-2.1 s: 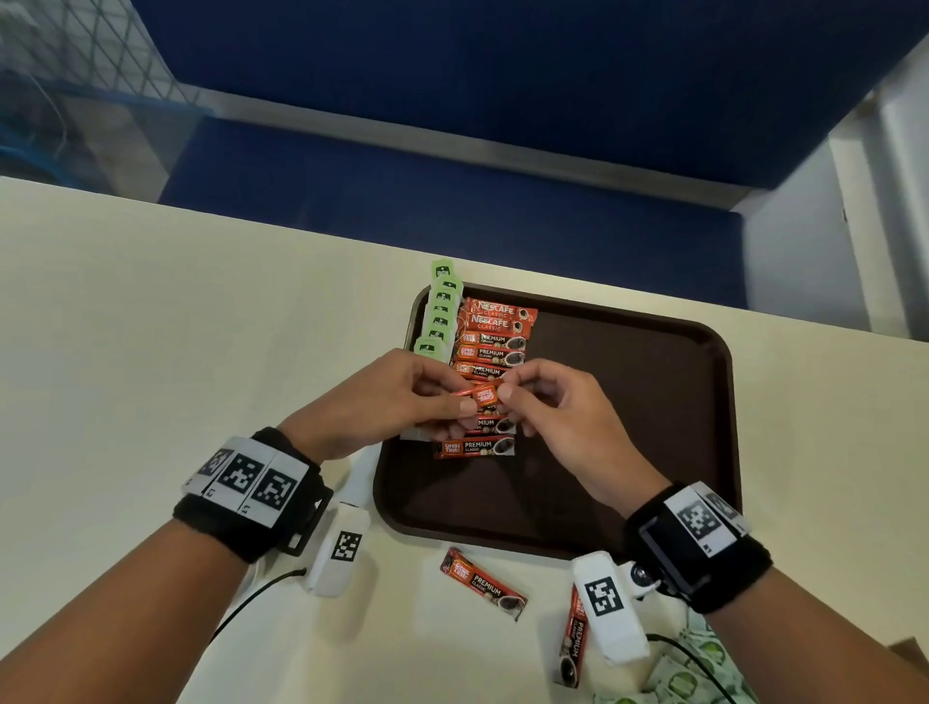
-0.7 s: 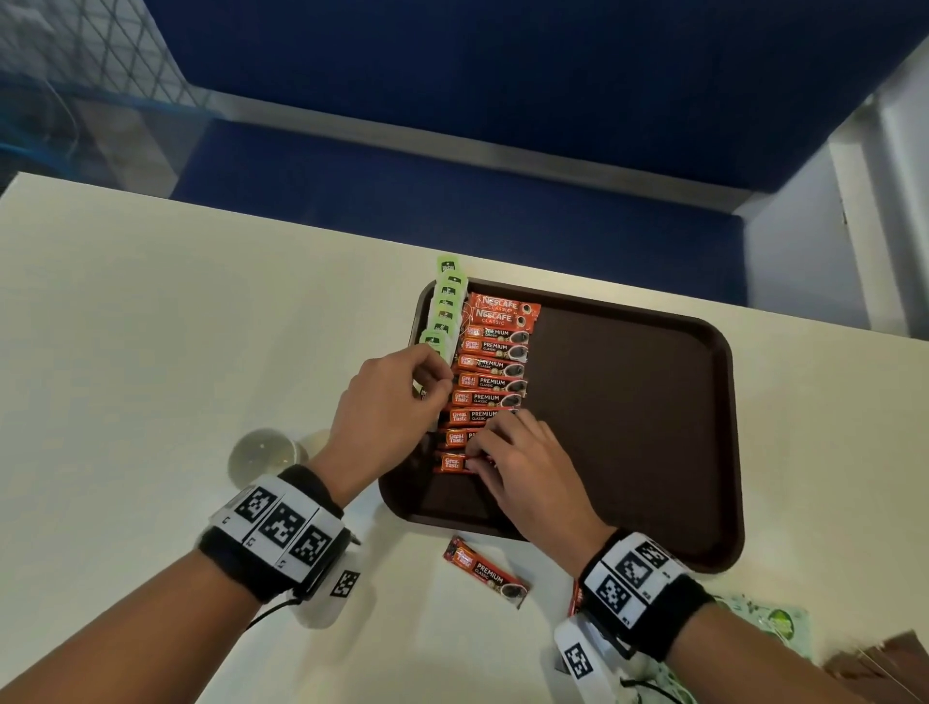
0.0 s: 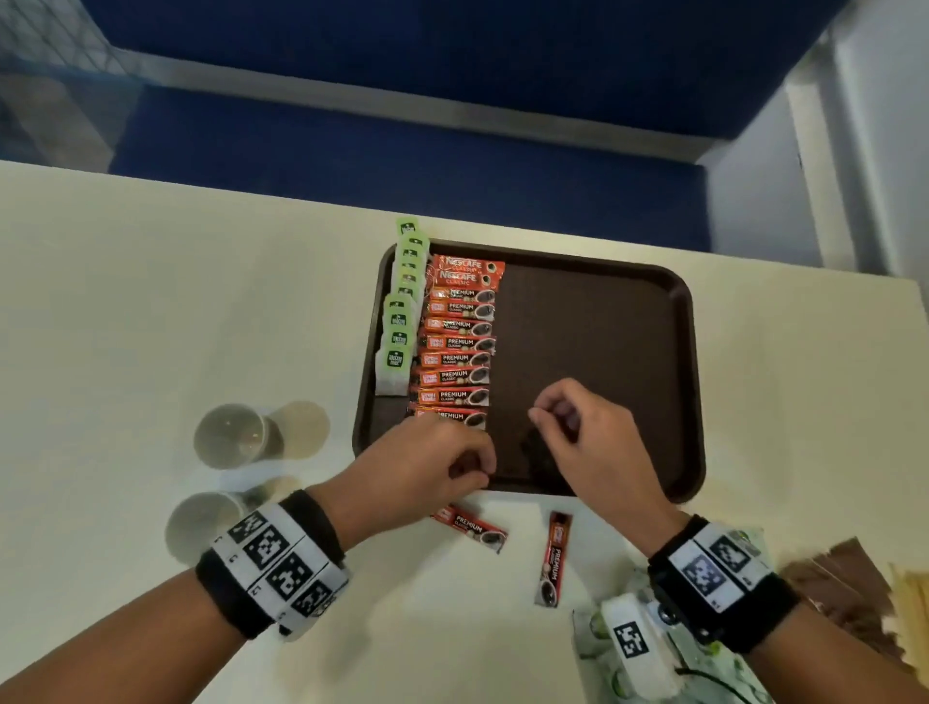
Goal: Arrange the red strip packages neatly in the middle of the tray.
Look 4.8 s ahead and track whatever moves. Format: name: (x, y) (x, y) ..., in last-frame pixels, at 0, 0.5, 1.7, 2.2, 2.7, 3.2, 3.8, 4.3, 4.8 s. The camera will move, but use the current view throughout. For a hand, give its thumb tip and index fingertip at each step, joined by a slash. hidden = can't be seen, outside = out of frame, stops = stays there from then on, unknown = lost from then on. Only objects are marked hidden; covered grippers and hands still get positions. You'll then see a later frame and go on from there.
red coffee stick packet: (472, 527) (491, 549) hidden hidden (449, 357) (471, 373) (456, 435) (445, 458) (447, 457)
red coffee stick packet: (553, 559) (552, 560) (448, 436) stops
left hand: (493, 477)/(498, 469) (449, 565)/(487, 547) (414, 463)/(419, 435) (427, 401)/(428, 394) (432, 334)/(435, 322) (457, 383)/(447, 374) (430, 435)/(431, 422) (411, 457)/(403, 439) (415, 460)/(406, 442)
right hand: (534, 412)/(538, 415) (531, 569)/(564, 573) (459, 436)/(462, 420) (459, 427)/(469, 415) (459, 388)/(463, 377) (458, 411)/(457, 399) (484, 433)/(484, 437) (469, 451)/(487, 468) (476, 448)/(492, 466)

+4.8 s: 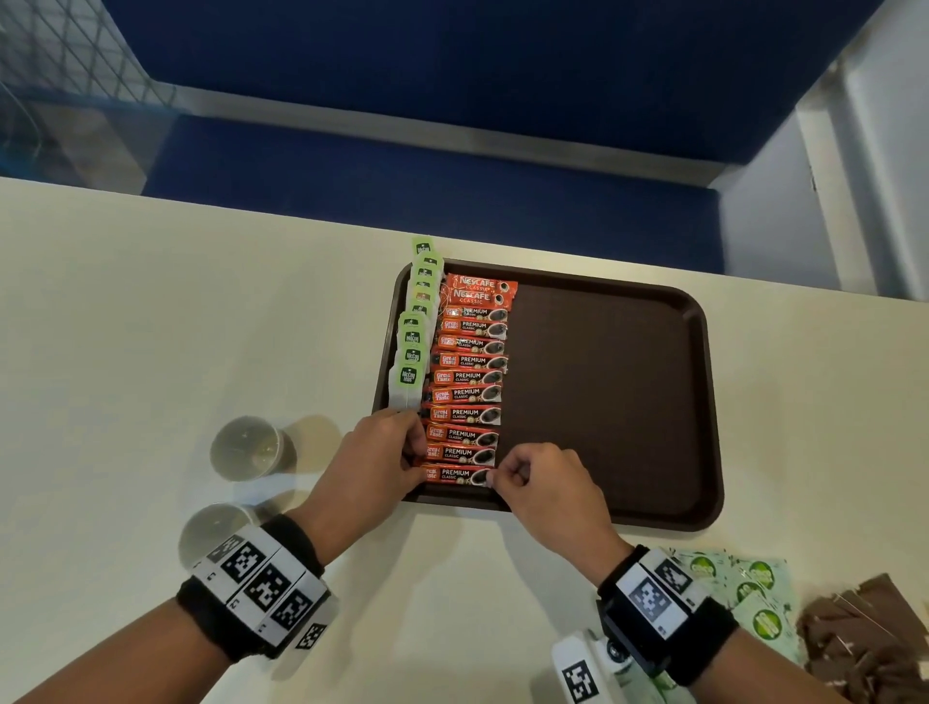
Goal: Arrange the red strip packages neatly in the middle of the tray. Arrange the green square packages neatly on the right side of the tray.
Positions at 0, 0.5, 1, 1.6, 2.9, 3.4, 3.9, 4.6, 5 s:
bunch of green square packets: (737, 588) (737, 588) (764, 643) (717, 627) (729, 576) (795, 548) (664, 381) (551, 353) (528, 334)
green square sugar packet: hidden hidden hidden hidden hidden hidden hidden (604, 356) (576, 323)
left hand: (426, 477)/(417, 459) (573, 451)/(581, 430) (716, 650)/(728, 571) outside/(695, 545) (714, 612)/(705, 543) (785, 504)/(748, 460) (665, 345)/(675, 340) (551, 314)/(551, 317) (536, 301)/(535, 301)
right hand: (486, 467)/(503, 485) (723, 508)/(722, 513) (781, 694)/(798, 632) (723, 614)/(751, 543) (730, 604)/(729, 556) (787, 547)/(780, 507) (654, 388)/(650, 352) (608, 356)/(610, 345) (583, 322)/(578, 320)

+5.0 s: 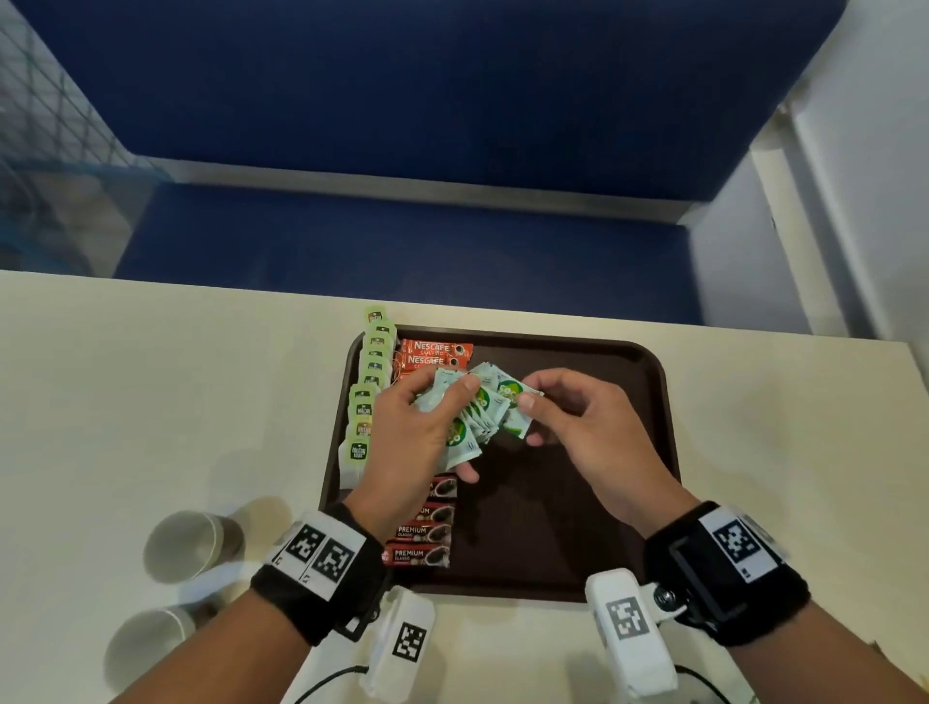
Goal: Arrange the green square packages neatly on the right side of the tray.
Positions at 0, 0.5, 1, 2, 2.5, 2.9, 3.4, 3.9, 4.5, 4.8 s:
bunch of green square packets: (464, 414) (414, 393) (414, 395) (420, 390) (455, 382) (462, 392) (454, 403) (431, 400) (429, 391) (429, 391)
green square sugar packet: (512, 401) (495, 354) (490, 363) (487, 358) (487, 351) stops
green square sugar packet: hidden hidden hidden hidden (483, 368) (518, 368) (491, 381) (497, 374) stops
left hand: (471, 379)/(474, 376) (411, 358)/(413, 356) (409, 362)/(412, 357) (417, 354)/(421, 352) (458, 348)/(465, 347) (478, 361)/(481, 359) (479, 381)/(480, 376) (448, 374)/(446, 370) (445, 365)/(444, 359) (443, 363)/(443, 357)
right hand: (524, 396)/(519, 393) (520, 349)/(516, 342) (506, 351)/(510, 331) (502, 355)/(503, 341) (506, 373)/(503, 369) (538, 347)/(526, 342) (504, 381)/(501, 372) (513, 378)/(520, 373) (508, 376)/(519, 362) (508, 373)/(519, 361)

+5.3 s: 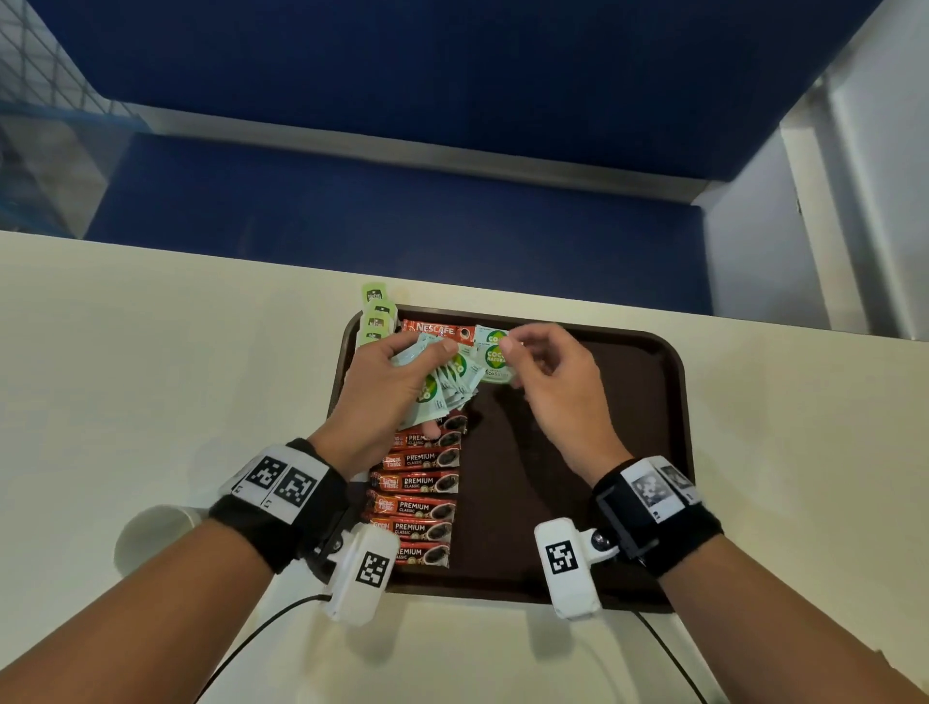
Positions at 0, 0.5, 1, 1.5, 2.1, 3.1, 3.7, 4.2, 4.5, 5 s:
bunch of green square packets: (440, 377) (447, 385) (438, 389) (429, 392) (430, 386) (446, 395) (425, 395) (420, 398) (421, 395) (431, 392)
green square sugar packet: hidden (509, 353) (509, 379) (498, 371) (495, 372) hidden hidden (495, 363) stops
green square sugar packet: hidden hidden hidden hidden hidden (512, 361) (498, 377) (497, 388) stops
left hand: (456, 343)/(453, 342) (466, 352)/(465, 351) (453, 356)/(451, 350) (443, 357)/(438, 349) (446, 352)/(442, 346) (468, 365)/(461, 358) (437, 364)/(432, 359) (432, 366)/(430, 359) (432, 363)/(430, 357) (435, 355)/(436, 349)
right hand: (508, 341)/(512, 340) (527, 353)/(529, 352) (526, 364)/(524, 353) (515, 362)/(526, 351) (510, 362)/(525, 356) (524, 382)/(514, 379) (516, 368)/(508, 361) (515, 372)/(511, 359) (512, 372)/(513, 353) (497, 373)/(515, 374)

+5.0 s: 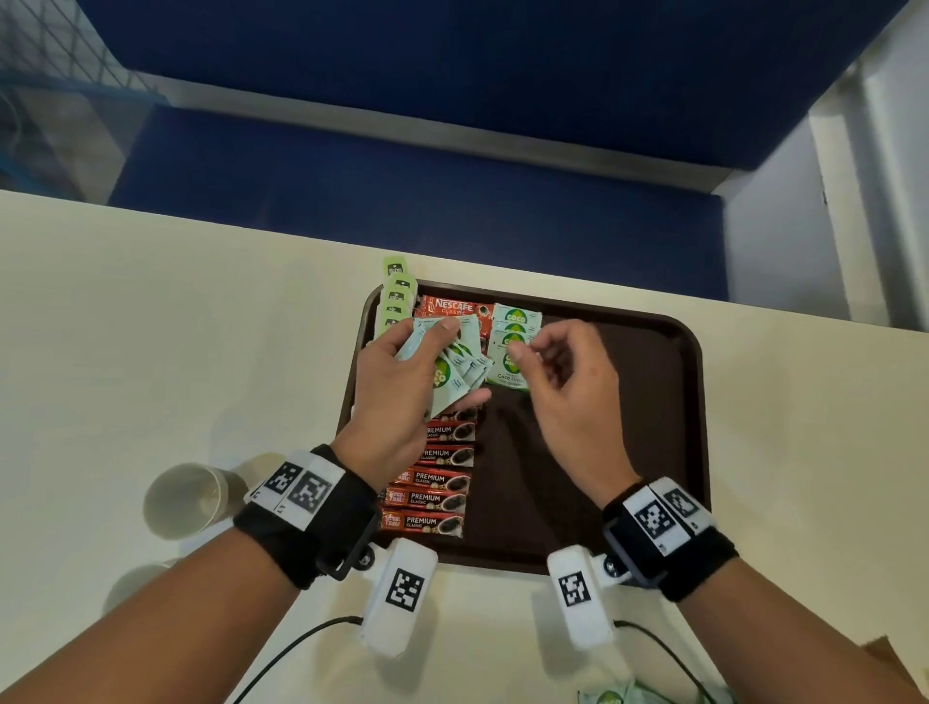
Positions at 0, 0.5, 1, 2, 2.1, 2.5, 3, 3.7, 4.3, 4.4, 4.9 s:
bunch of green square packets: (451, 364) (456, 364) (430, 353) (438, 368) (439, 367) (438, 367) (440, 365) (441, 366) (464, 383) (464, 382) (461, 392)
green square sugar packet: hidden (463, 386) (514, 395) (517, 387) (518, 385) (514, 383) (511, 383) (510, 378) hidden hidden hidden
left hand: (457, 327)/(457, 322) (446, 329)/(449, 320) (419, 318)/(424, 312) (430, 328)/(432, 325) (430, 328)/(432, 326) (428, 328)/(432, 326) (433, 326)/(434, 325) (433, 327)/(434, 326) (469, 339)/(473, 338) (469, 343)/(477, 342) (467, 353)/(474, 354)
right hand: (518, 347)/(535, 349) (471, 383)/(480, 367) (528, 388)/(529, 377) (507, 401)/(531, 370) (507, 399)/(536, 366) (507, 395)/(537, 361) (508, 397)/(536, 363) (506, 387)/(539, 356) (477, 384)/(484, 370) (481, 381)/(484, 374) (503, 369)/(505, 373)

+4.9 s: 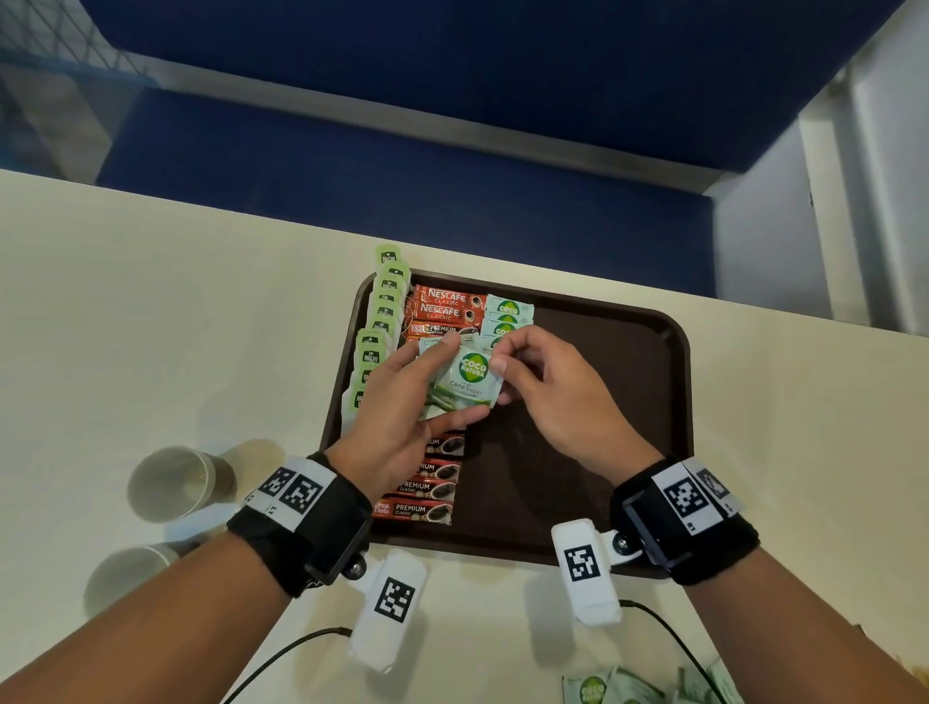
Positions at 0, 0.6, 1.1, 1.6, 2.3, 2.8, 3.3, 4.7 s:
bunch of green square packets: (453, 380) (432, 363) (416, 360) (415, 357) (437, 364) (442, 367) (427, 357) (445, 377)
green square sugar packet: (473, 372) (499, 391) stops
green square sugar packet: hidden (430, 363) (413, 361) (411, 356) (435, 363) (496, 362) (498, 407) (501, 403)
green square sugar packet: hidden hidden hidden hidden hidden (451, 368) (433, 359) (477, 376)
left hand: (459, 341)/(466, 343) (423, 328)/(428, 324) (405, 325)/(412, 322) (400, 320)/(408, 317) (430, 328)/(439, 328) (444, 336)/(445, 330) (420, 325)/(420, 319) (463, 338)/(464, 335)
right hand: (495, 358)/(497, 362) (520, 376)/(518, 378) (497, 404)/(513, 374) (504, 401)/(518, 370) (490, 365)/(515, 348) (517, 355)/(518, 349) (515, 394)/(520, 382) (487, 375)/(498, 367)

